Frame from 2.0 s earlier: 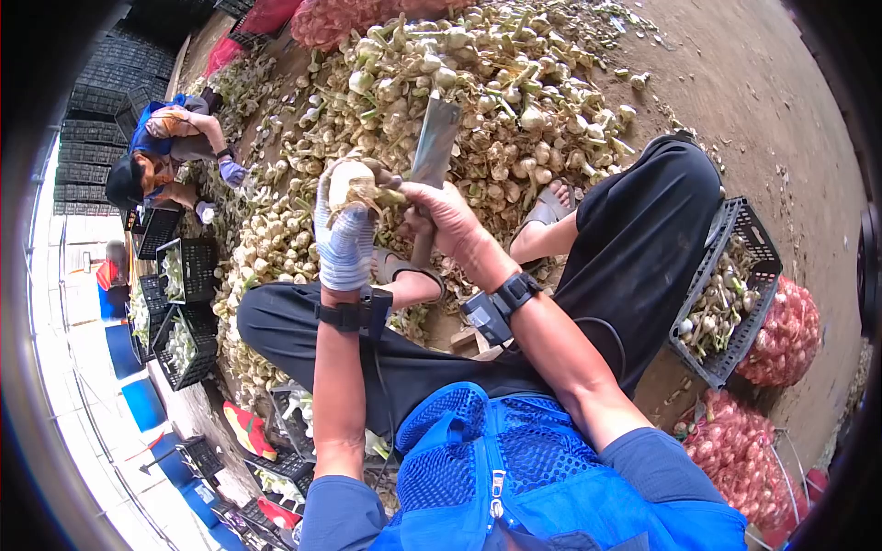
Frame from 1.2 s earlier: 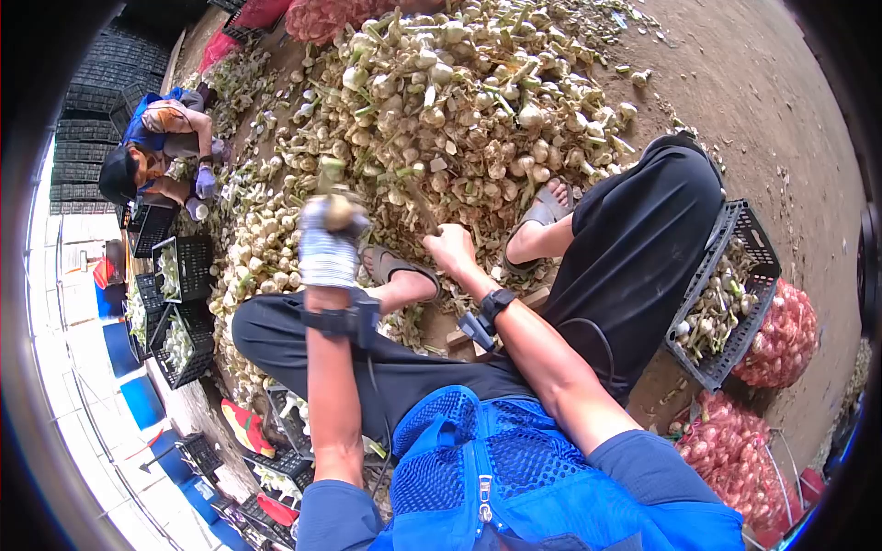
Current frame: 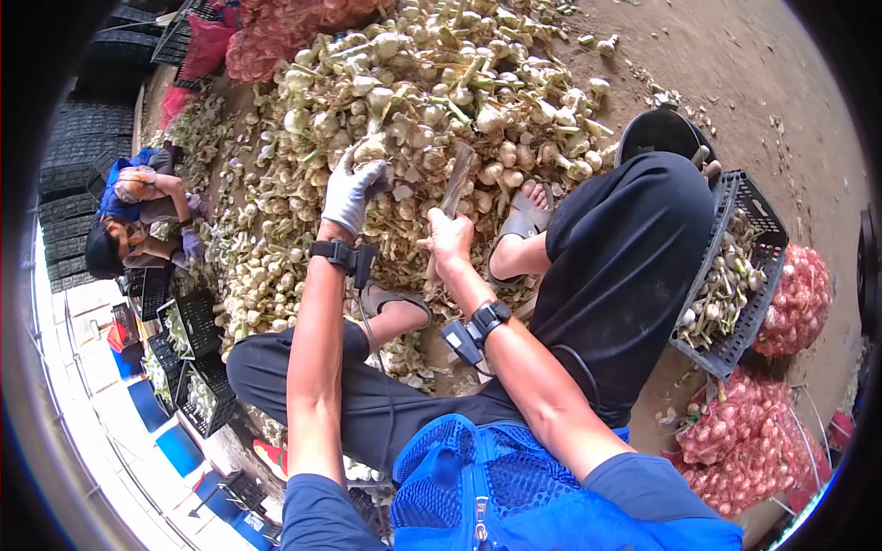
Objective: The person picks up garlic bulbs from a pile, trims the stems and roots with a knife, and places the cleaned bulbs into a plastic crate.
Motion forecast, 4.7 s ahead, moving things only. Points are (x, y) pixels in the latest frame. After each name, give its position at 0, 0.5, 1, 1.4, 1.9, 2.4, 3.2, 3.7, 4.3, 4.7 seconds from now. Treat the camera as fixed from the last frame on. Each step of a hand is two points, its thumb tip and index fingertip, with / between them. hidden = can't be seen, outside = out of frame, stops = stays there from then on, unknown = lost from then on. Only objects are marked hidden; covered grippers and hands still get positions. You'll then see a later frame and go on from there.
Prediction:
broad-bladed knife: (451, 197) (429, 194) (328, 290) (343, 289) (454, 215) (369, 232) (378, 270) (424, 219) (444, 214) (440, 203)
garlic bulb with stem: (371, 152) (283, 230) (310, 260) (316, 273) (330, 296) (266, 282) (292, 292) hidden hidden hidden
left hand: (381, 163)/(375, 144) (284, 229)/(294, 217) (337, 282)/(323, 258) (345, 295)/(327, 267) (365, 310)/(345, 282) (274, 300)/(270, 244) (264, 283)/(278, 270) (269, 242)/(271, 234) (375, 216)/(360, 206) (377, 237)/(378, 223)
right hand: (432, 210)/(432, 219) (406, 212)/(409, 221) (344, 285)/(353, 275) (355, 283)/(357, 274) (437, 213)/(442, 220) (343, 252)/(342, 261) (386, 283)/(392, 279) (411, 240)/(414, 247) (428, 232)/(430, 238) (418, 213)/(424, 221)

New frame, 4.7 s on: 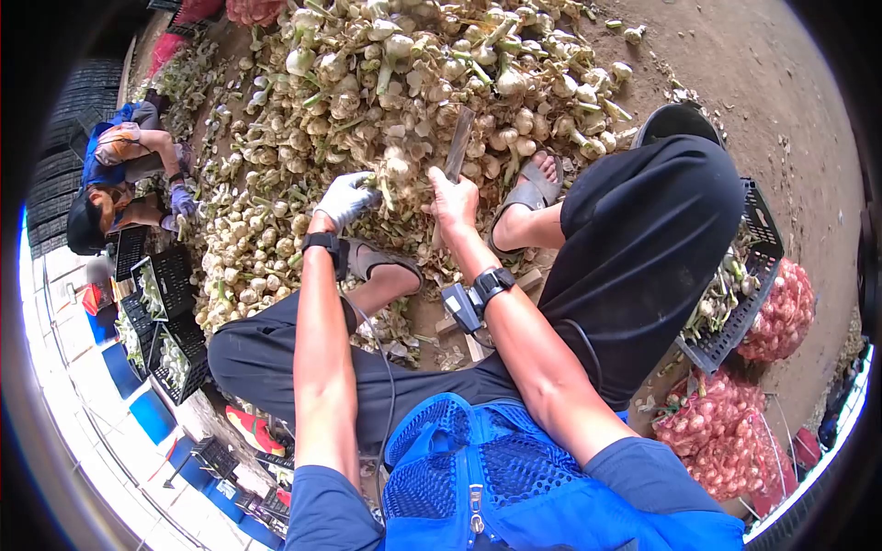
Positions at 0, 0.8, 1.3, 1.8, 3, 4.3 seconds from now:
broad-bladed knife: (453, 163) (386, 165) (348, 245) (403, 178) (444, 193) (386, 220)
garlic bulb with stem: (395, 167) (332, 192) (330, 209) (340, 247) (314, 243) (273, 238)
left hand: (379, 193)/(380, 178) (351, 216)/(328, 175) (360, 232)/(338, 196) (362, 256)/(350, 224) (352, 248)/(310, 214) (272, 222)/(266, 210)
right hand: (429, 170)/(433, 180) (372, 203)/(377, 198) (362, 248)/(376, 231) (409, 193)/(419, 190) (430, 192)/(438, 196) (394, 246)/(401, 243)

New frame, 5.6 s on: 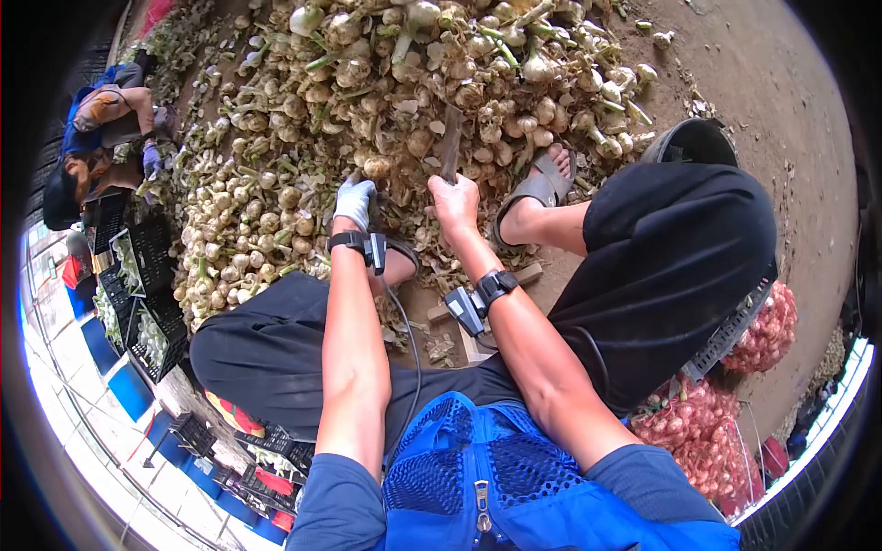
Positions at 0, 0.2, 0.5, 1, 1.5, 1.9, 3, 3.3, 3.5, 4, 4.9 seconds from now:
broad-bladed knife: (449, 158) (427, 168) (366, 219) (368, 277) (465, 188) (385, 216) (426, 176) (440, 174) (442, 169) (422, 159) (359, 263)
garlic bulb with stem: (375, 167) (366, 149) (329, 182) (328, 232) (318, 308) (275, 294) hidden hidden hidden hidden hidden
garlic bulb with stem: hidden hidden hidden hidden hidden hidden hidden hidden hidden (359, 153) (326, 219)
left hand: (372, 183)/(370, 168) (358, 172)/(355, 139) (360, 213)/(339, 169) (370, 262)/(356, 232) (356, 319)/(303, 271) (295, 314)/(250, 243) (206, 213)/(209, 201) (345, 150)/(337, 148) (364, 144)/(352, 159) (357, 166)/(354, 152) (367, 245)/(346, 211)
right hand: (433, 178)/(437, 191) (416, 171)/(429, 179) (382, 222)/(402, 215) (385, 267)/(399, 263) (444, 186)/(453, 189) (353, 248)/(351, 248) (418, 204)/(422, 211) (429, 198)/(433, 208) (433, 194)/(437, 206) (417, 182)/(425, 191) (376, 260)/(390, 252)

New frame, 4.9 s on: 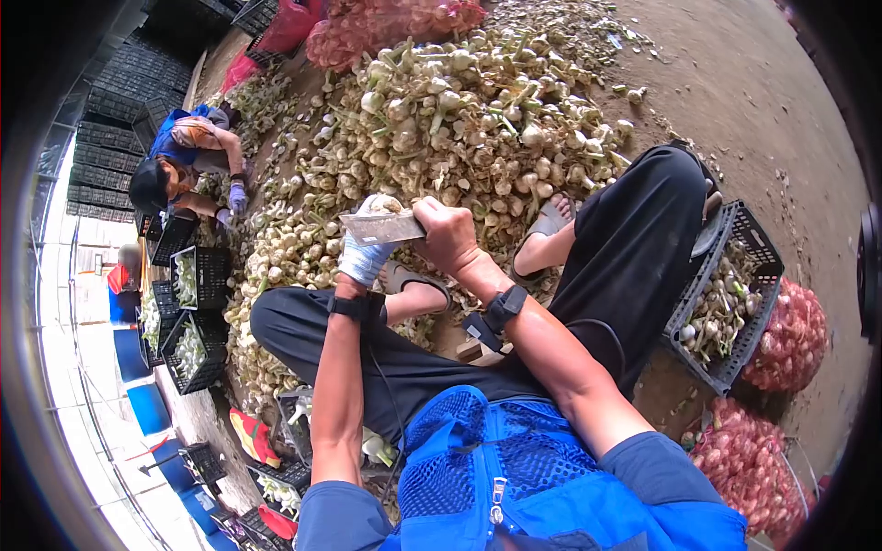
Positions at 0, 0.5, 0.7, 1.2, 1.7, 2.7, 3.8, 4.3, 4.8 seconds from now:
broad-bladed knife: (400, 225) (426, 202) (451, 184) (425, 175) (423, 173) (464, 200) (483, 186) (389, 204) (381, 227)
garlic bulb with stem: (382, 208) (381, 231) (376, 215) (345, 204) (358, 216) hidden hidden hidden hidden
garlic bulb with stem: hidden hidden hidden hidden hidden hidden (400, 157) (357, 204) (364, 210)
left hand: (406, 230)/(395, 205) (403, 237)/(390, 220) (398, 225)/(382, 202) (357, 209)/(353, 185) (379, 215)/(360, 187) (255, 224)/(260, 216) (412, 161)/(403, 154) (369, 205)/(371, 196) (387, 230)/(373, 208)
right hand: (410, 226)/(420, 218) (433, 214)/(440, 211) (443, 205)/(448, 211) (400, 196)/(401, 201) (397, 193)/(401, 197) (451, 220)/(453, 228) (464, 196)/(465, 204) (397, 212)/(411, 207) (396, 232)/(407, 224)

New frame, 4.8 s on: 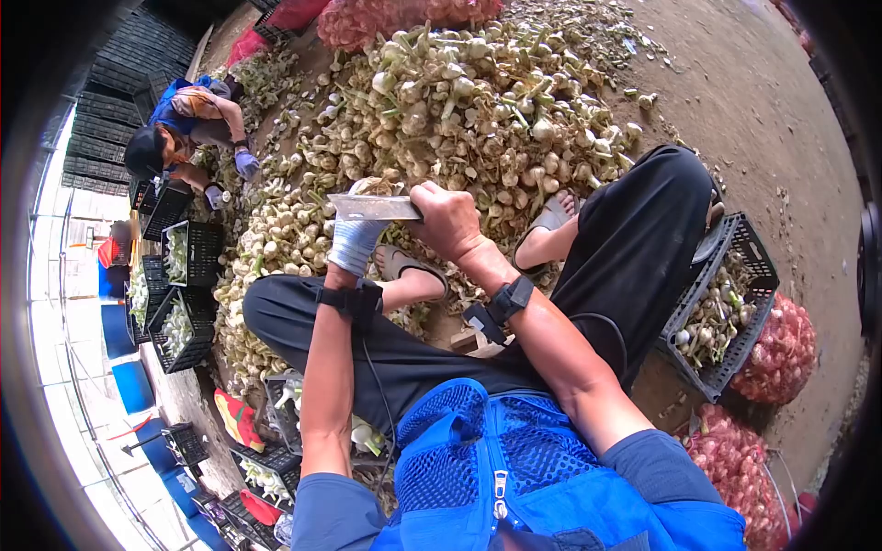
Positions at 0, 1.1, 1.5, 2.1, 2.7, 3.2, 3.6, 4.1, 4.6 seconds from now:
broad-bladed knife: (391, 208) (480, 171) (422, 182) (404, 210) (461, 174) (449, 162) (450, 159) (442, 153) (450, 204)
garlic bulb with stem: (371, 190) (405, 204) (401, 193) (382, 193) (401, 194) (384, 181) (387, 177) (380, 198) (351, 198)
left hand: (392, 213)/(381, 188) (424, 219)/(417, 197) (419, 203)/(409, 182) (405, 215)/(403, 206) (421, 204)/(402, 180) (391, 187)/(391, 167) (399, 184)/(393, 154) (403, 187)/(396, 175) (348, 180)/(344, 175)
right hand: (406, 214)/(419, 207) (483, 184)/(491, 186) (423, 187)/(436, 188) (420, 210)/(427, 202) (455, 188)/(463, 192) (423, 182)/(420, 191) (421, 178)/(420, 175) (424, 179)/(427, 184) (449, 230)/(454, 235)

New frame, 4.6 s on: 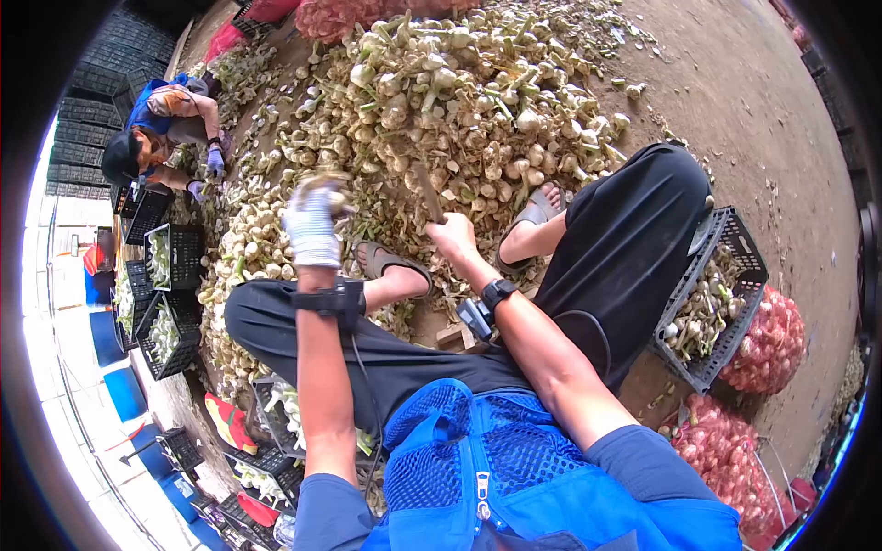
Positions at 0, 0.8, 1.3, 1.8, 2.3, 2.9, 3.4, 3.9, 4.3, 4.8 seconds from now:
broad-bladed knife: (431, 201) (464, 185) (466, 176) (462, 149) (380, 201) (403, 196) (426, 165) (440, 158) (455, 136) (417, 214)
garlic bulb with stem: hidden (396, 114) (406, 119) (361, 118) (356, 178) (369, 192) (375, 165) (352, 162) (355, 182) (337, 190)
left hand: (324, 182)/(320, 177) (388, 131)/(391, 102) (409, 131)/(396, 113) (361, 112)/(372, 118) (376, 203)/(370, 179) (389, 209)/(381, 189) (400, 181)/(374, 140) (367, 175)/(346, 139) (372, 191)/(371, 164) (334, 170)/(334, 160)
right hand: (431, 228)/(436, 233) (450, 198)/(449, 207) (447, 189)/(448, 197) (446, 169)/(445, 181) (398, 199)/(408, 197) (417, 191)/(422, 188) (406, 181)/(403, 198) (413, 168)/(411, 177) (426, 152)/(427, 161) (423, 234)/(429, 231)

